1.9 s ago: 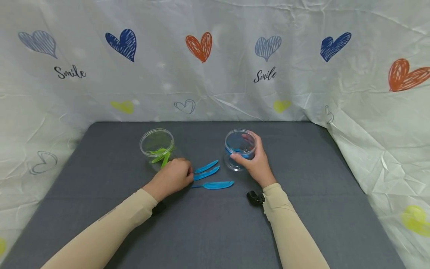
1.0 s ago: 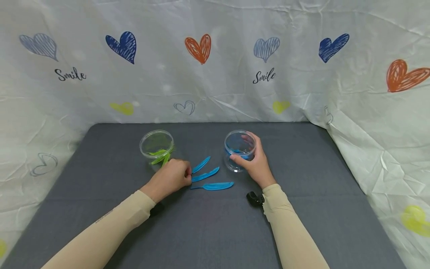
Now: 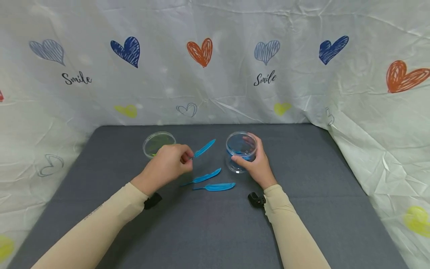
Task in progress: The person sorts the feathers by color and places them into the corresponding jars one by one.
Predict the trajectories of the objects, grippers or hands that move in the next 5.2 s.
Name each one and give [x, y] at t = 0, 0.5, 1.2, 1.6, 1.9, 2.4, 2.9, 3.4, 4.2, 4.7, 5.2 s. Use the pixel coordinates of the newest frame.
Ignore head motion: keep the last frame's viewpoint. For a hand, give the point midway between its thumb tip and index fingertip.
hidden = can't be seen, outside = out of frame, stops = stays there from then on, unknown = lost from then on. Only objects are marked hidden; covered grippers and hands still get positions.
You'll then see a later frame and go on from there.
blue feather: [204, 149] [213, 140] [233, 143] [238, 142] [241, 145] [239, 152] hidden hidden hidden hidden hidden
left hand: [178, 160] [184, 148] [202, 145] [209, 142] [216, 142] [220, 142] [203, 145] [183, 167] [176, 181] stops

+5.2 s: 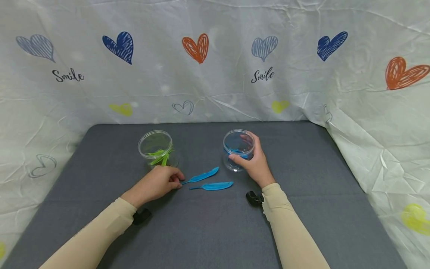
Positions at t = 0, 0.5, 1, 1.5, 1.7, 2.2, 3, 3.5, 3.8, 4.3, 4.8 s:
blue feather: [202, 176] [202, 176] [203, 171] [206, 152] [208, 144] [221, 142] [231, 138] [237, 144] [237, 147] [235, 150] hidden
left hand: [172, 182] [170, 183] [172, 178] [171, 160] [172, 151] [186, 141] [202, 135] [212, 138] [215, 140] [204, 142] [186, 168]

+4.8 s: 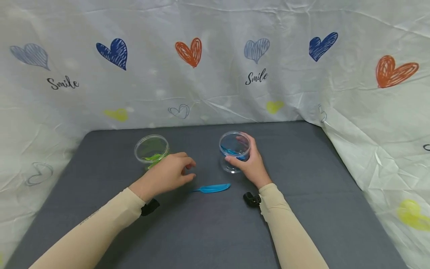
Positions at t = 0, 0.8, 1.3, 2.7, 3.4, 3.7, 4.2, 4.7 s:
blue feather: [212, 188] [212, 188] [212, 188] [209, 171] [221, 141] [229, 140] [233, 142] [236, 147]
left hand: [183, 171] [180, 187] [182, 189] [176, 171] [185, 143] [195, 139] [203, 139] [215, 141]

